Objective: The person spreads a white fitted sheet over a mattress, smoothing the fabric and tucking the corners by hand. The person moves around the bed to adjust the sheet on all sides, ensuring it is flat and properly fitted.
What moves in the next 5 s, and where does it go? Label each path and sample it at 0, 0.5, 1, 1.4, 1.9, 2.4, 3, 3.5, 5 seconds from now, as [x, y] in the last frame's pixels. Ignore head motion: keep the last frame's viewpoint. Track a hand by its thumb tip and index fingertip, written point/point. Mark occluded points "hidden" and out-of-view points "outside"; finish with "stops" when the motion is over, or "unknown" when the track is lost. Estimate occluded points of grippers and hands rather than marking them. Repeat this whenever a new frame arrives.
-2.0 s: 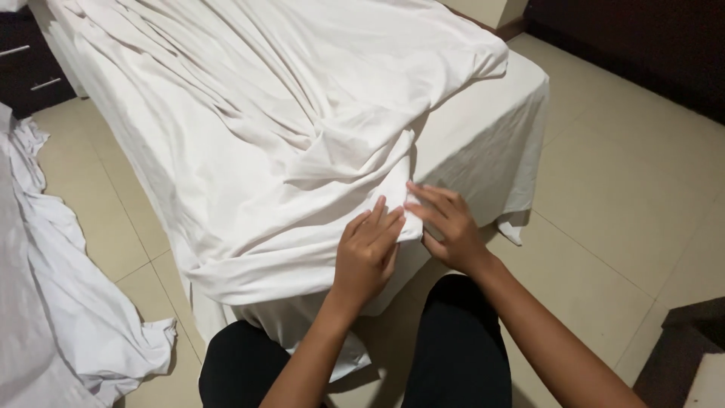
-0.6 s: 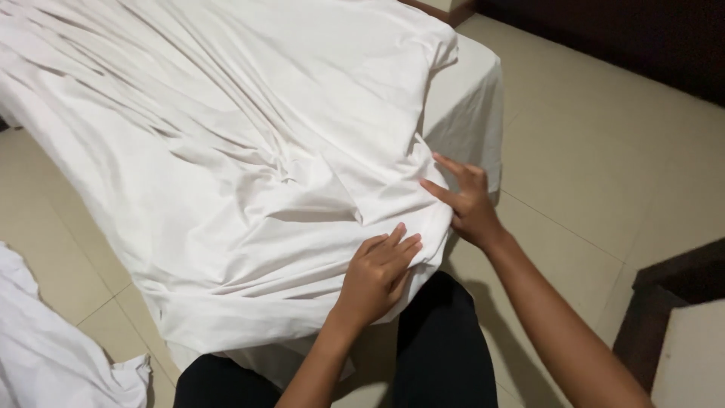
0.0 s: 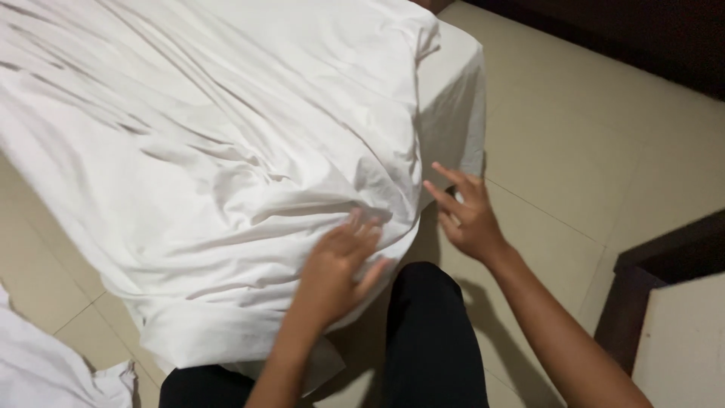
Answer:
white wrinkled bed sheet: [227, 142] [210, 153] [206, 150] [204, 139] [211, 141] [210, 142] [216, 147] [221, 140] [203, 143]
left hand: [384, 262]/[379, 236] [211, 269]/[188, 241] [200, 266]/[187, 251] [219, 300]/[205, 279] [150, 308]/[139, 270] [120, 341]/[116, 315] [170, 287]/[154, 262] [178, 297]/[177, 286] [102, 296]/[102, 278]
right hand: [447, 209]/[425, 185] [264, 253]/[243, 220] [239, 253]/[220, 210] [251, 263]/[225, 223] [250, 264]/[224, 231] [248, 261]/[221, 228] [248, 258]/[223, 224] [246, 260]/[221, 226] [152, 291]/[132, 272]

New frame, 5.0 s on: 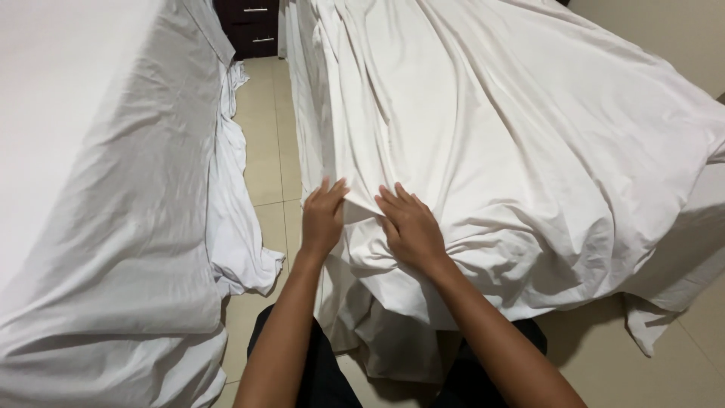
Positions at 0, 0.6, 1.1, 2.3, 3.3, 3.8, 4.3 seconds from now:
white wrinkled bed sheet: [481, 136] [470, 136] [463, 136] [461, 143] [498, 140] [493, 134] [495, 134]
left hand: [342, 200]/[348, 189] [313, 242]/[315, 229] [319, 267]/[321, 254] [320, 267]/[318, 253] [447, 199]/[444, 182] [457, 211]/[458, 195] [453, 212]/[455, 201]
right hand: [384, 217]/[378, 196] [369, 230]/[359, 218] [368, 232]/[358, 220] [372, 260]/[357, 242] [472, 207]/[472, 181] [469, 202]/[472, 171] [490, 210]/[479, 192]

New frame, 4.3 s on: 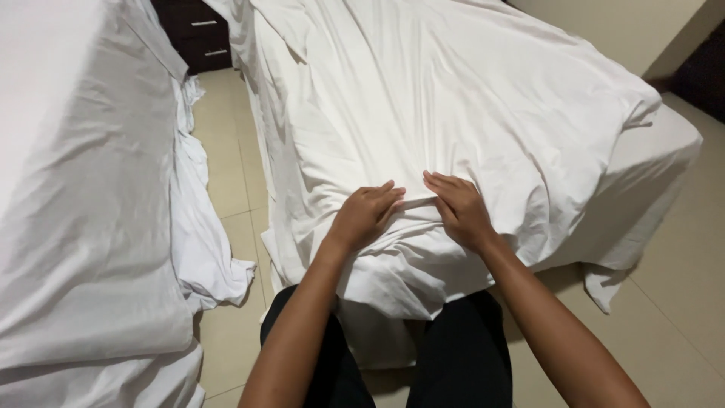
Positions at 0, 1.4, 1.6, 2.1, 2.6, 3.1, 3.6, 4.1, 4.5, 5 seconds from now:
white wrinkled bed sheet: [431, 125] [433, 128] [433, 129] [435, 132] [435, 140] [429, 136] [431, 138] [432, 141] [434, 142] [427, 138]
left hand: [400, 204]/[402, 194] [459, 209]/[461, 190] [459, 218]/[465, 206] [392, 245]/[387, 209] [384, 257]/[391, 238] [435, 249]/[419, 211] [441, 236]/[437, 206] [438, 233]/[437, 208] [439, 233]/[437, 208] [464, 235]/[460, 213]
right hand: [437, 199]/[425, 183] [479, 204]/[470, 185] [486, 220]/[477, 201] [435, 240]/[439, 200] [419, 252]/[406, 238] [456, 212]/[451, 184] [467, 203]/[459, 184] [469, 205]/[460, 189] [470, 208]/[461, 192] [494, 223]/[487, 199]

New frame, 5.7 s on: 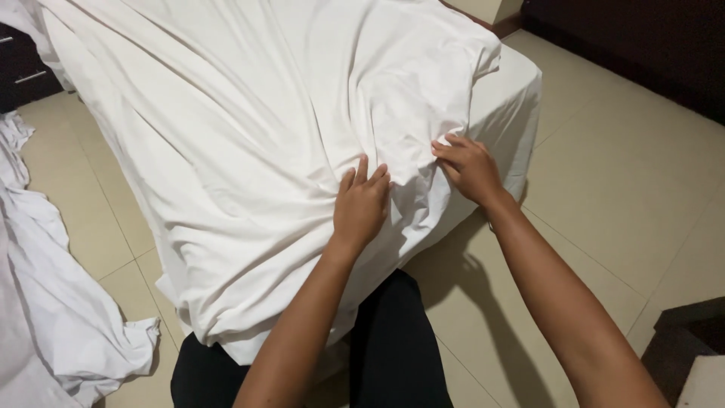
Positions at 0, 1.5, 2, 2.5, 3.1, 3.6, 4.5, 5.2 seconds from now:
white wrinkled bed sheet: [289, 125] [295, 114] [293, 114] [290, 113] [299, 126] [298, 117] [241, 23] [241, 23]
left hand: [389, 186]/[387, 177] [310, 194]/[295, 172] [312, 194]/[296, 170] [312, 192]/[297, 168] [310, 192]/[295, 167] [314, 225]/[299, 195] outside outside
right hand: [439, 164]/[432, 151] [321, 177]/[318, 154] [322, 176]/[320, 153] [323, 176]/[321, 152] [322, 176]/[320, 152] [334, 187]/[332, 161] outside outside

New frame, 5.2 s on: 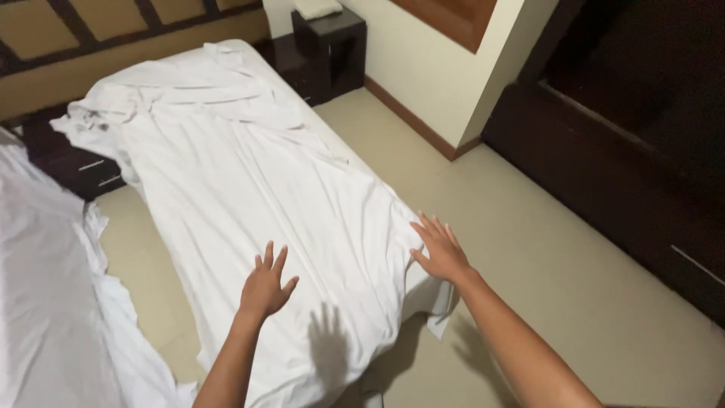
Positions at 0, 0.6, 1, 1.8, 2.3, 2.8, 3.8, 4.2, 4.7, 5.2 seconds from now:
white wrinkled bed sheet: [266, 204] [266, 204] [266, 204] [266, 204] [266, 204] [266, 204] [353, 266] [345, 273] stops
left hand: [296, 279]/[284, 247] [312, 221]/[298, 197] [320, 217]/[301, 195] [386, 252]/[361, 242] [434, 287]/[411, 279] [450, 286]/[428, 285] [422, 257]/[405, 262] [400, 261]/[381, 263] stops
right hand: [413, 254]/[415, 225] [401, 193]/[399, 171] [401, 178]/[393, 159] [428, 195]/[414, 182] [462, 223]/[444, 211] [461, 230]/[444, 220] [420, 252]/[404, 249] [389, 235]/[381, 238] [393, 242]/[380, 242] [396, 250]/[383, 252]

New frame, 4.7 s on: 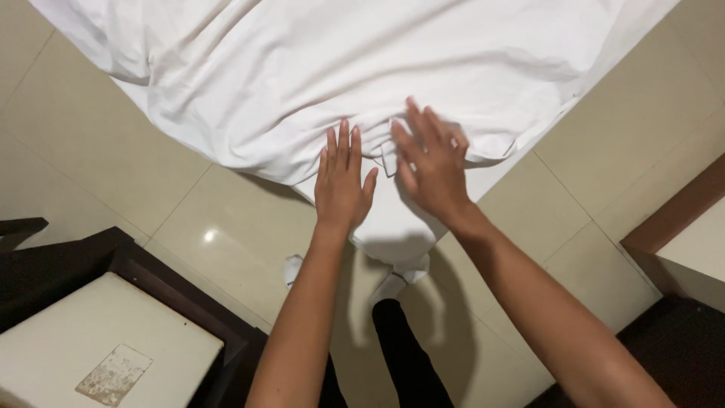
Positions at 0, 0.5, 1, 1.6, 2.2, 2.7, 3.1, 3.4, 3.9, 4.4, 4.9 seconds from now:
white wrinkled bed sheet: [346, 57] [346, 63] [358, 69] [355, 94] [350, 130] [336, 146] [339, 138] outside stops
left hand: [375, 171]/[355, 128] [376, 167]/[356, 124] [390, 215]/[404, 176] [341, 248]/[338, 222] [284, 286]/[256, 265] [247, 324]/[228, 305] [264, 335]/[255, 317] [308, 345]/[293, 322] [294, 389]/[266, 356] outside outside
right hand: [408, 153]/[398, 120] [397, 162]/[386, 132] [408, 224]/[394, 194] [396, 271]/[374, 245] [402, 294]/[372, 281] [416, 309]/[394, 290] [401, 322]/[380, 305] [398, 332]/[375, 309] [437, 387]/[424, 364] outside outside

